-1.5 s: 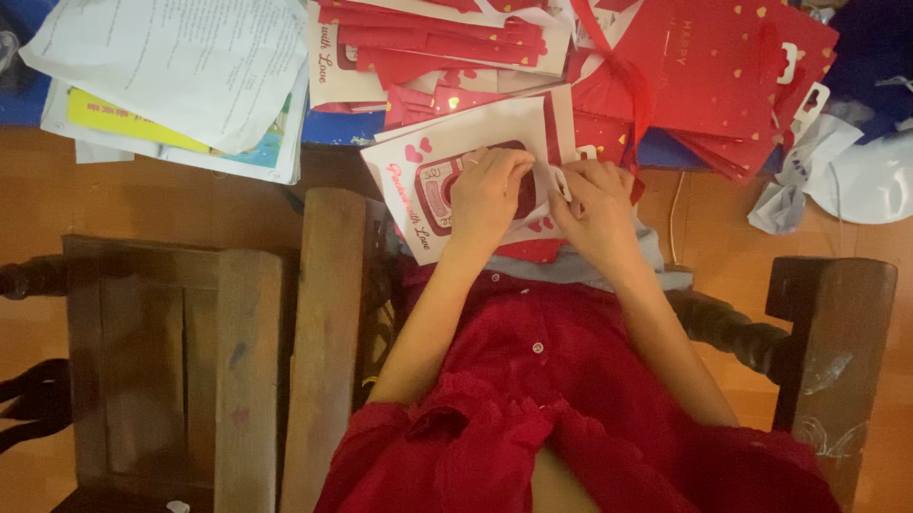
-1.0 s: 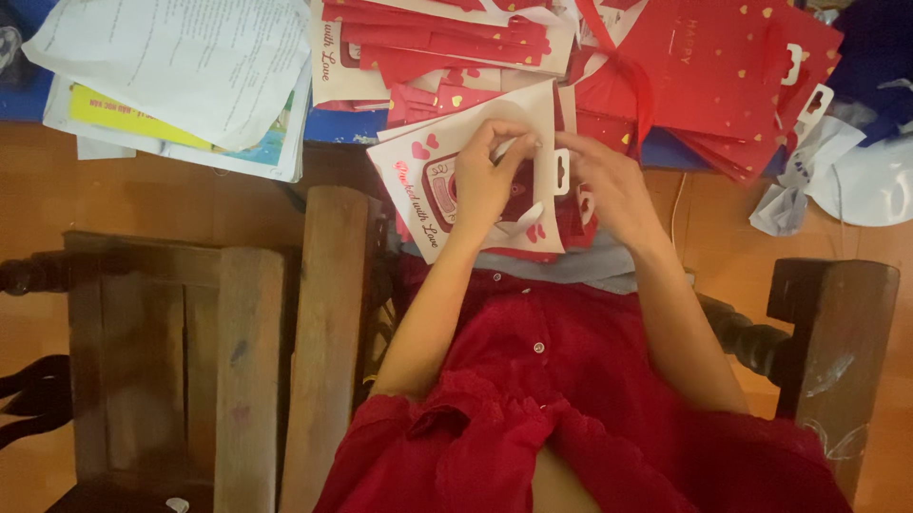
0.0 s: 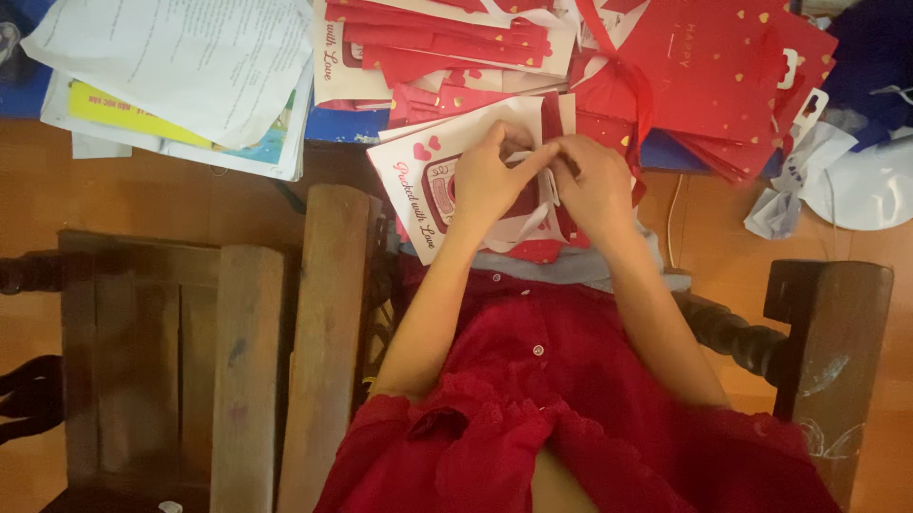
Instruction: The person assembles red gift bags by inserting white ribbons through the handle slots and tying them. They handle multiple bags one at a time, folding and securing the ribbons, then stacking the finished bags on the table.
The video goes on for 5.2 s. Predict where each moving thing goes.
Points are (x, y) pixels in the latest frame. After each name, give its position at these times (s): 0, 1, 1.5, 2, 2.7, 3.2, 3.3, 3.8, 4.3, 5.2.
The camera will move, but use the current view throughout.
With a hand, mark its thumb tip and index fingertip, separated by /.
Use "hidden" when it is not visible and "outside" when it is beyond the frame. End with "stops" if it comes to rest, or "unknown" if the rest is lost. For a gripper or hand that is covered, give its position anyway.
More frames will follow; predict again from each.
cream and red gift bag: (471, 174) (470, 174) (469, 175) (479, 185) (495, 216) (494, 182) (494, 173) (473, 157) (462, 153) (464, 148)
white ribbon: (528, 221) (560, 160) (555, 158) (549, 200) (561, 223) hidden hidden hidden hidden hidden
white ribbon: hidden hidden hidden hidden hidden hidden hidden hidden (623, 22) (595, 135)
left hand: (554, 148)/(528, 143) (543, 143)/(532, 140) (541, 143)/(528, 139) (539, 144)/(520, 163) (525, 182)/(517, 201) (515, 188)/(526, 155) (452, 207)/(457, 187) (574, 195)/(547, 173) (556, 175)/(538, 167) (537, 169)/(533, 163)
right hand: (554, 154)/(551, 146) (555, 162)/(554, 139) (558, 160)/(555, 149) (568, 179)/(550, 177) (631, 186)/(619, 143) (567, 200)/(568, 177) (611, 194)/(605, 173) (586, 164)/(568, 177) (595, 75)/(590, 57) (584, 127)/(588, 122)

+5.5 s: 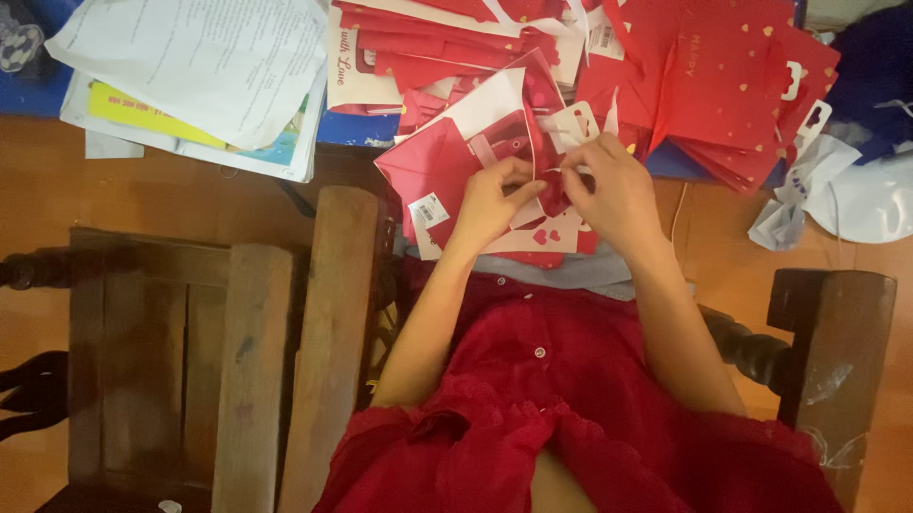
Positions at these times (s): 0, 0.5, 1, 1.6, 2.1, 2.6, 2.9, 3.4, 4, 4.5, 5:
white ribbon: (605, 131) (607, 132) (607, 133) (607, 135) (608, 137) (607, 136) (605, 137) (530, 176) (517, 188) (531, 190) (519, 192)
left hand: (540, 186)/(535, 175) (546, 187)/(539, 176) (546, 189)/(536, 177) (540, 188)/(533, 179) (540, 191)/(535, 176) (537, 189)/(540, 175) (539, 184)/(538, 177) (539, 186)/(539, 179) (492, 153)/(504, 160) (547, 198)/(544, 184) (534, 194)/(538, 193)
right hand: (566, 172)/(569, 166) (567, 170)/(572, 164) (566, 176)/(569, 169) (564, 184)/(566, 179) (563, 182)/(566, 177) (560, 181)/(560, 174) (562, 182)/(562, 172) (567, 182)/(565, 170) (564, 191)/(568, 184) (570, 185)/(567, 174) (570, 170)/(574, 165)

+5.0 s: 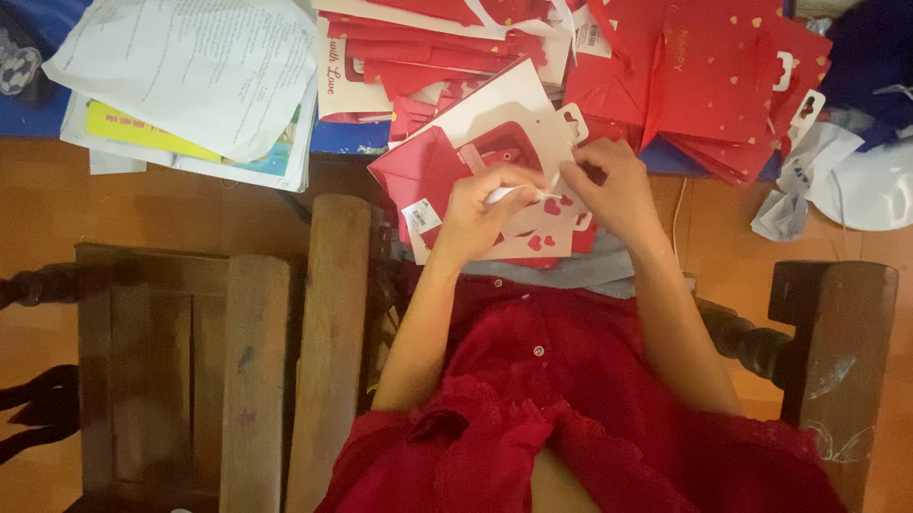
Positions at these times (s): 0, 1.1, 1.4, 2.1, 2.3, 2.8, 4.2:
cream and red gift bag: (474, 160) (490, 168) (487, 172) (486, 172) (485, 174) (488, 176) (501, 180)
white ribbon: (514, 192) (527, 166) (533, 173) (537, 212) (539, 211) (536, 214) (536, 192)
left hand: (529, 194)/(533, 192) (542, 156)/(541, 150) (542, 162)/(540, 157) (543, 159)/(543, 157) (544, 160)/(543, 155) (544, 162)/(550, 152) (524, 164)/(533, 152)
right hand: (566, 168)/(570, 163) (577, 168)/(584, 137) (574, 172)/(572, 136) (575, 167)/(566, 142) (568, 171)/(562, 143) (575, 161)/(568, 139) (610, 151)/(611, 145)

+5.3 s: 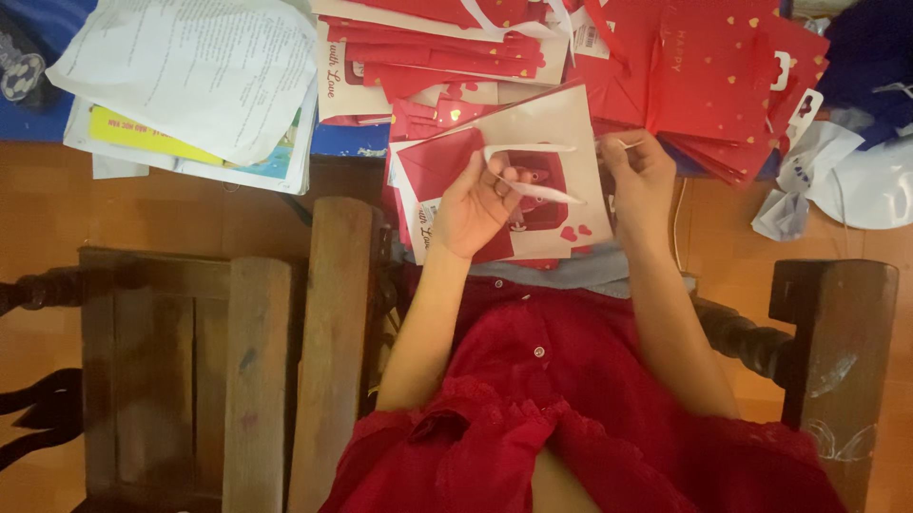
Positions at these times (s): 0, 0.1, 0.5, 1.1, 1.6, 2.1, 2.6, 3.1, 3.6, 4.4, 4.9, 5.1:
cream and red gift bag: (504, 177) (504, 176) (508, 172) (507, 173) (501, 170) (508, 176) (508, 173) (564, 113) (682, 50) stops
white ribbon: (525, 182) (526, 179) (627, 136) (643, 133) (671, 210) (581, 171) (559, 179) hidden hidden hidden hidden hidden
red ribbon: (653, 93) (653, 93) (653, 93) (653, 93) (653, 93) (653, 93) (653, 93) (653, 93) (653, 93) (548, 175) (559, 210) (557, 212)
left hand: (474, 154)/(494, 168) (473, 153)/(490, 171) (514, 165)/(533, 158) (523, 168)/(538, 156) (573, 188)/(542, 153) (568, 202)/(541, 145) (543, 201)/(515, 130) (579, 194)/(535, 123) (555, 183)/(557, 162) (547, 179)/(555, 179) (553, 185)/(561, 172) (536, 174)/(540, 168)
right hand: (609, 143)/(605, 147) (615, 144)/(609, 149) (703, 123)/(695, 128) (731, 120)/(727, 122) (673, 206)/(678, 193) (628, 184)/(614, 170) (604, 209)/(610, 157) (666, 155)/(701, 98) (742, 122)/(785, 85) (550, 235)/(563, 226) (579, 189)/(587, 168) (568, 117)/(574, 91)

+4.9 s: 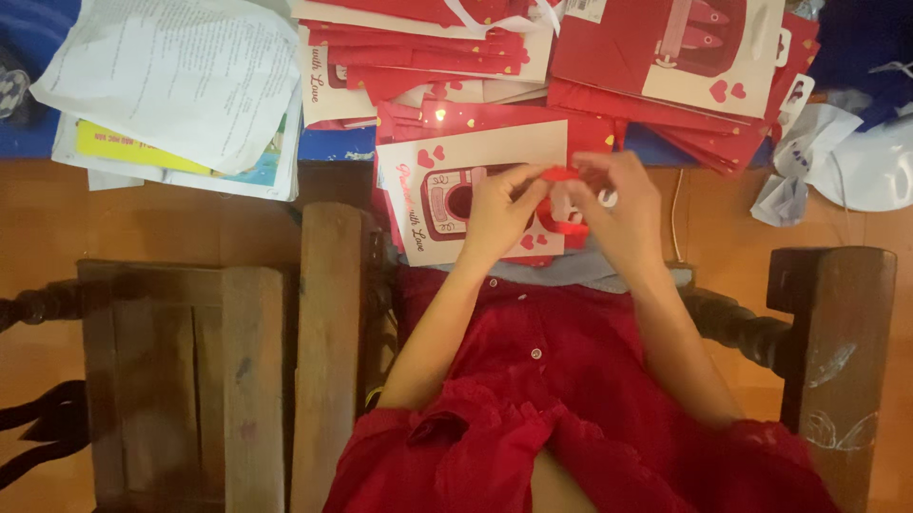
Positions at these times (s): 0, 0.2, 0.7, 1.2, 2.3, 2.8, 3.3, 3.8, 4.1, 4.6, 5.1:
cream and red gift bag: (474, 194) (474, 194) (474, 194) (474, 194) (474, 194) (474, 194) (467, 191) (447, 167) stops
red ribbon: (551, 207) (549, 209) (530, 225) (493, 179) (465, 187) (485, 192) (514, 203) (472, 200) (473, 199) (472, 198) (424, 189)
white ribbon: hidden (544, 17) (550, 56) (550, 125) (684, 317) (623, 228) (604, 247) (650, 253) (649, 249) (649, 247) (489, 169)
white ribbon: hidden (480, 23) (496, 94) (519, 181) (498, 259) (500, 182) (531, 203) (491, 189) (495, 187) (492, 187) (429, 178)
left hand: (546, 181)/(554, 168) (527, 170)/(532, 164) (485, 151)/(515, 147) (519, 164)/(532, 165) (495, 166)/(518, 172) (517, 183)/(515, 200) (557, 222)/(533, 198) (512, 191)/(507, 187) (513, 194)/(515, 186) (519, 192)/(522, 180) (449, 165)/(455, 167)
right hand: (571, 185)/(579, 163) (557, 112)/(562, 85) (527, 142)/(528, 136) (561, 193)/(552, 185) (767, 213)/(747, 232) (587, 205)/(587, 199) (582, 200)/(574, 199) (543, 193)/(548, 185) (538, 190)/(538, 185) (545, 189)/(541, 180) (546, 181)/(546, 177)

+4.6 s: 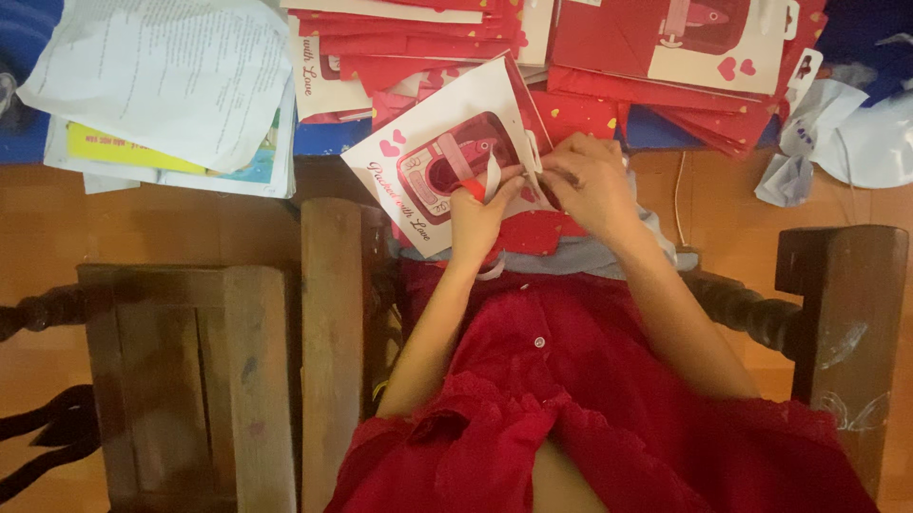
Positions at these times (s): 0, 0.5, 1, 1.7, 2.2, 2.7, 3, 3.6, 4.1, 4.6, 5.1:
cream and red gift bag: (449, 157) (450, 154) (456, 152) (457, 152) (459, 148) (494, 162) (482, 165) (479, 163) (468, 174) (463, 188) (465, 195)
red ribbon: (472, 188) (423, 181) (434, 173) (430, 163) (395, 180) (338, 179) (443, 164) (486, 157) (486, 147) (498, 159) (498, 166)
white ribbon: (653, 232) (489, 158) (502, 143) (489, 140) (488, 189) (462, 179) (516, 183) (530, 196) (523, 201) (516, 219) (516, 223)
white ribbon: (492, 177) (427, 169) (443, 165) (442, 155) (406, 174) (340, 166) (455, 155) (499, 155) (497, 150) (508, 163) (510, 167)
left hand: (519, 180)/(522, 168) (447, 155)/(454, 157) (469, 149)/(476, 138) (488, 142)/(481, 148) (452, 175)/(453, 180) (359, 149)/(391, 154) (501, 153)/(510, 137) (534, 165)/(533, 160) (529, 152)/(525, 155) (530, 179)/(526, 177) (534, 186)/(527, 186)
right hand: (546, 177)/(542, 167) (547, 169)/(547, 164) (549, 160)/(553, 158) (546, 159)/(549, 155) (552, 153)/(556, 147) (583, 172)/(600, 150) (583, 161)/(598, 125) (565, 166)/(576, 124) (567, 174)/(569, 141) (553, 178)/(545, 151) (554, 192)/(545, 174)

